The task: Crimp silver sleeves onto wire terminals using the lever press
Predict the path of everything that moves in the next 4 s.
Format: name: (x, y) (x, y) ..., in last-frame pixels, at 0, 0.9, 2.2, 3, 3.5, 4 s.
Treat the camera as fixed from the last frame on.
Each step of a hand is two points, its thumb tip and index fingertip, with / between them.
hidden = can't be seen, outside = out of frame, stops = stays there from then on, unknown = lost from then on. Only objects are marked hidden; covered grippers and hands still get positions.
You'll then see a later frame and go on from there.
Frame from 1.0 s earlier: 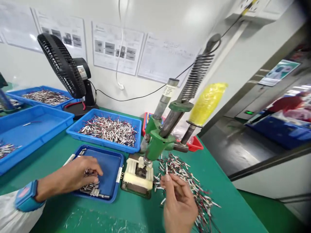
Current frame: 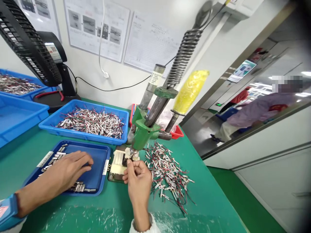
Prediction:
silver terminal with red and black wires: (132, 159) (130, 158) (131, 153) (131, 157) hidden hidden
silver terminal with red and black wires: hidden hidden hidden hidden (150, 143) (137, 160)
left hand: (90, 165)/(91, 166) (130, 149)/(127, 146) (128, 154)/(130, 148) (135, 157)/(134, 159) (81, 156)/(84, 152) (96, 156)/(98, 158)

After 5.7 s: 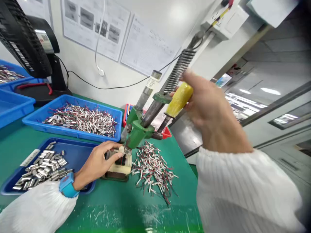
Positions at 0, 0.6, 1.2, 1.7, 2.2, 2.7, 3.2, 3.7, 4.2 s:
press lever with yellow handle: (182, 102) (184, 101) (184, 101) (184, 101) (184, 101) (184, 101) (184, 101) (184, 101) (207, 118)
silver terminal with red and black wires: hidden hidden (150, 149) (150, 150) (127, 157) (126, 158) (126, 158) (126, 158) (125, 153)
small silver sleeve: hidden hidden hidden hidden hidden (119, 148) (128, 152) (126, 153) (126, 148)
left hand: (123, 153)/(124, 149) (123, 153)/(124, 150) (132, 154)/(129, 156) (84, 154)/(85, 151) (86, 158)/(88, 159) (119, 149)/(118, 148) (128, 151)/(126, 154) (124, 153)/(125, 148) (123, 153)/(125, 148)

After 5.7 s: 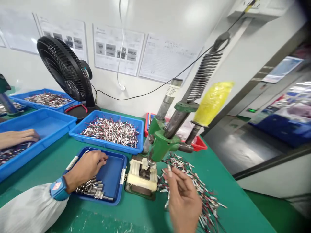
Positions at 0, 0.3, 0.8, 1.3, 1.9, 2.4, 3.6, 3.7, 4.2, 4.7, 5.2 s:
press lever with yellow handle: (212, 104) (212, 104) (212, 104) (212, 104) (212, 104) (241, 109) (211, 107) stops
silver terminal with red and black wires: (169, 170) (150, 169) (149, 170) (149, 168) (150, 171) (146, 168) (153, 172) (153, 171) hidden hidden hidden
silver terminal with red and black wires: hidden hidden hidden hidden hidden hidden (182, 163) (180, 163) (178, 164) (154, 172) (149, 169)
small silver sleeve: hidden hidden (139, 156) (149, 162) (149, 165) (147, 163) (153, 165) (154, 165) hidden hidden hidden
left hand: (105, 159)/(108, 161) (115, 157)/(114, 159) (139, 158)/(138, 155) (151, 162)/(151, 160) (147, 165)/(147, 160) (146, 164)/(147, 159) (159, 171)/(156, 167) (159, 172)/(158, 169) (100, 146)/(100, 147) (103, 156)/(102, 156) (133, 161)/(130, 155)
right hand: (168, 172)/(171, 169) (151, 168)/(147, 174) (148, 169)/(145, 181) (149, 170)/(146, 181) (226, 112)/(220, 112) (263, 121)/(258, 114) (184, 167)/(182, 162) (181, 166)/(179, 160) (178, 164)/(177, 161) (156, 176)/(156, 175) (147, 169)/(147, 181)

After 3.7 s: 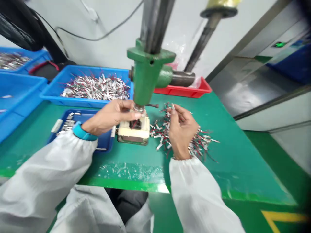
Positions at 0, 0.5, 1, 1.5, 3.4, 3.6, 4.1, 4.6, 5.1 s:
silver terminal with red and black wires: (173, 108) (170, 108) (140, 120) (136, 120) (131, 117) (134, 119) (136, 119) (132, 113) hidden
silver terminal with red and black wires: hidden hidden hidden hidden hidden hidden hidden (160, 110) (167, 109)
small silver sleeve: hidden hidden hidden (107, 109) (131, 112) (135, 114) (136, 114) (131, 110) hidden
left hand: (144, 118)/(144, 117) (75, 106)/(78, 107) (84, 116)/(85, 117) (109, 111)/(110, 107) (129, 113)/(132, 109) (130, 116)/(133, 111) (134, 116)/(134, 108) (130, 107)/(128, 109) (82, 129)/(88, 131)
right hand: (173, 111)/(172, 106) (170, 108)/(170, 105) (141, 124)/(143, 124) (133, 120)/(136, 131) unknown

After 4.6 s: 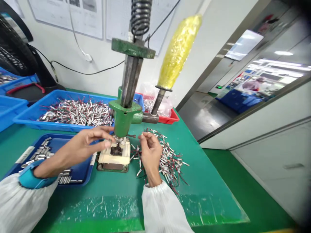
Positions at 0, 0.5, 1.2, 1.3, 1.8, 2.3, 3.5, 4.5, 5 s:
press lever with yellow handle: (179, 53) (179, 53) (179, 53) (179, 53) (179, 53) (179, 53) (213, 88) (178, 58) (178, 58)
silver terminal with red and black wires: (141, 137) (145, 138) (118, 148) (118, 147) (120, 147) (118, 147) (115, 147) (120, 146) hidden
silver terminal with red and black wires: hidden hidden hidden hidden hidden hidden hidden (141, 143) (162, 138)
small silver sleeve: hidden hidden (85, 144) (88, 143) (104, 137) (115, 139) (114, 141) (120, 140) hidden
left hand: (113, 138)/(112, 138) (62, 157)/(68, 159) (85, 145)/(87, 144) (88, 144)/(90, 141) (105, 140)/(103, 134) (113, 139)/(115, 135) (111, 144)/(114, 140) (122, 140)/(121, 144) (75, 120)/(74, 116)
right hand: (143, 136)/(141, 135) (143, 140)/(149, 136) (115, 148)/(117, 157) (116, 148)/(118, 158) (118, 148)/(118, 158) (119, 148)/(118, 157) unknown

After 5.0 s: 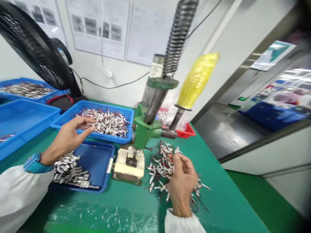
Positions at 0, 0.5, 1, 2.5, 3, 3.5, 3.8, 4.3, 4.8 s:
press lever with yellow handle: (197, 82) (197, 82) (197, 82) (197, 82) (197, 82) (222, 86) (194, 80) stops
silver terminal with red and black wires: (176, 152) (136, 155) (133, 158) (134, 159) (132, 158) (128, 156) (131, 158) hidden hidden
silver terminal with red and black wires: hidden hidden hidden hidden (135, 184) (135, 184) (139, 183) (158, 184) (139, 159)
small silver sleeve: hidden hidden (99, 144) (133, 150) (132, 152) (129, 150) (131, 152) hidden hidden
left hand: (97, 128)/(95, 124) (94, 147)/(95, 150) (99, 146)/(100, 144) (134, 150)/(134, 145) (129, 153)/(131, 147) (128, 152)/(130, 146) (131, 155)/(132, 148) (111, 142)/(113, 136) (84, 154)/(86, 156)
right hand: (174, 153)/(174, 154) (136, 160)/(135, 160) (129, 159)/(130, 171) (135, 163)/(133, 169) (199, 93)/(195, 95) (204, 148)/(225, 125) (140, 185)/(140, 182) (160, 186)/(162, 186) (141, 164)/(139, 162)

